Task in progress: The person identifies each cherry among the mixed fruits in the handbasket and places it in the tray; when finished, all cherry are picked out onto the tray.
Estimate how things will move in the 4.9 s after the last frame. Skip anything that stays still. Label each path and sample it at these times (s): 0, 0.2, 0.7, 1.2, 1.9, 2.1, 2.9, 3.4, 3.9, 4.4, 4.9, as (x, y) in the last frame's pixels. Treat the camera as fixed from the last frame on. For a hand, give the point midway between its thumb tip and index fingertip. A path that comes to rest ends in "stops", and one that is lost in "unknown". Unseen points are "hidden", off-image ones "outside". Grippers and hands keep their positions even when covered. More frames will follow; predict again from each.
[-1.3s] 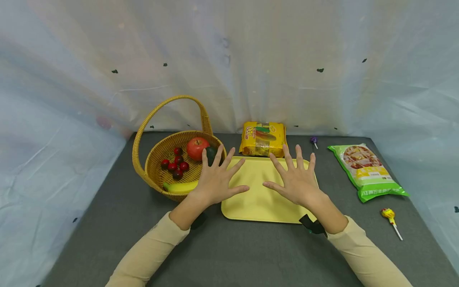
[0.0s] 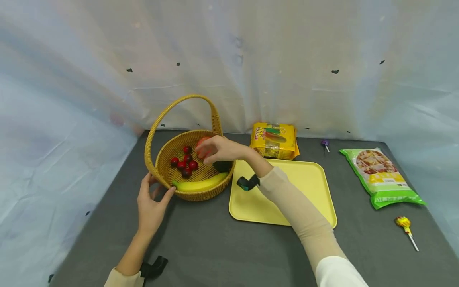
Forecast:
red cherry: (186, 173) (186, 173) (183, 178) (182, 178) (198, 159) (227, 154) (242, 165) stops
right hand: (196, 158) (180, 163) (179, 174) (177, 179) (194, 160) (221, 156) (238, 166) (237, 167) (238, 163) (220, 135) (177, 163)

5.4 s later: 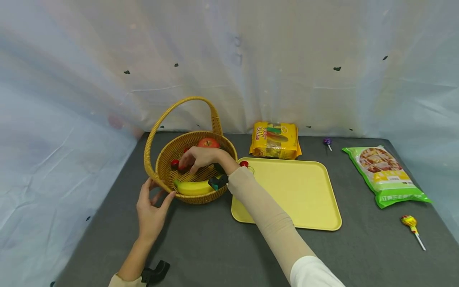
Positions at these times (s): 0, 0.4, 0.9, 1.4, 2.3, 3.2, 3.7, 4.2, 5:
red cherry: (192, 176) (191, 179) (194, 181) (200, 168) (267, 159) (262, 167) stops
right hand: (180, 171) (183, 178) (187, 181) (195, 169) (262, 158) (258, 169) (259, 168) (261, 167) (230, 139)

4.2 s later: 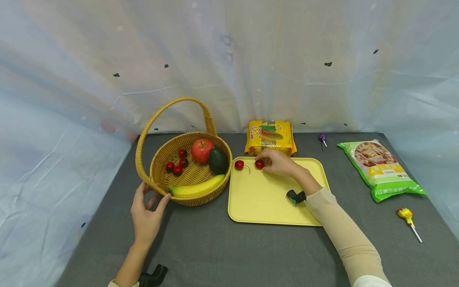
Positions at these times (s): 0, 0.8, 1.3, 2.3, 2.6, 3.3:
red cherry: (178, 170) (178, 170) (178, 170) (175, 175) (177, 179) (190, 157)
right hand: (256, 166) (223, 139) (171, 158) (170, 176) (172, 184) (180, 157)

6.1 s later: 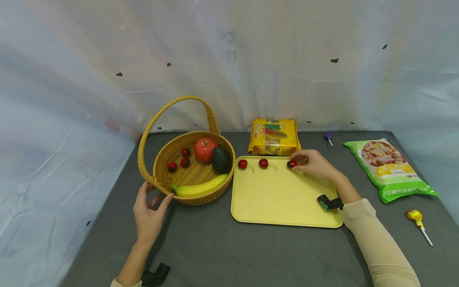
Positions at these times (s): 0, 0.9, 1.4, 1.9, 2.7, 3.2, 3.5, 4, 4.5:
red cherry: (185, 162) (185, 162) (185, 162) (185, 162) (185, 162) (183, 166) (182, 168) (180, 171) (184, 178)
right hand: (290, 165) (290, 165) (289, 165) (289, 159) (188, 150) (165, 166) (168, 166) (175, 175) (179, 178)

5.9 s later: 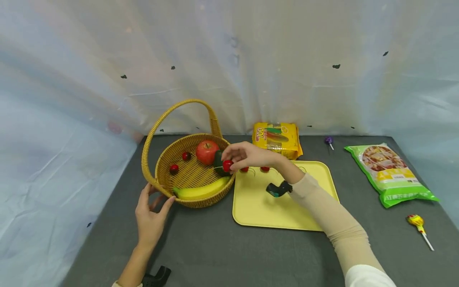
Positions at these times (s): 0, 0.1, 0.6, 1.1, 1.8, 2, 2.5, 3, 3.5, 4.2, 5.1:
red cherry: (227, 166) (240, 165) (253, 182) (248, 184) stops
red cherry: (174, 169) (174, 169) (174, 169) (174, 169) (174, 169) (174, 169) (174, 169) hidden hidden (175, 173) (245, 153)
right hand: (223, 165) (235, 165) (248, 181) (243, 187) (242, 185) (237, 171) (185, 153) (159, 166) (162, 180) (167, 183) (238, 154)

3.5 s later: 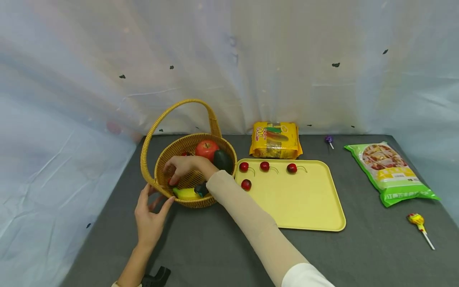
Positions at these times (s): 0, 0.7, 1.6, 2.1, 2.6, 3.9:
red cherry: hidden (175, 173) (245, 153) (268, 175) (265, 181) (264, 184)
right hand: (161, 181) (167, 183) (238, 154) (263, 175) (260, 182) (227, 152)

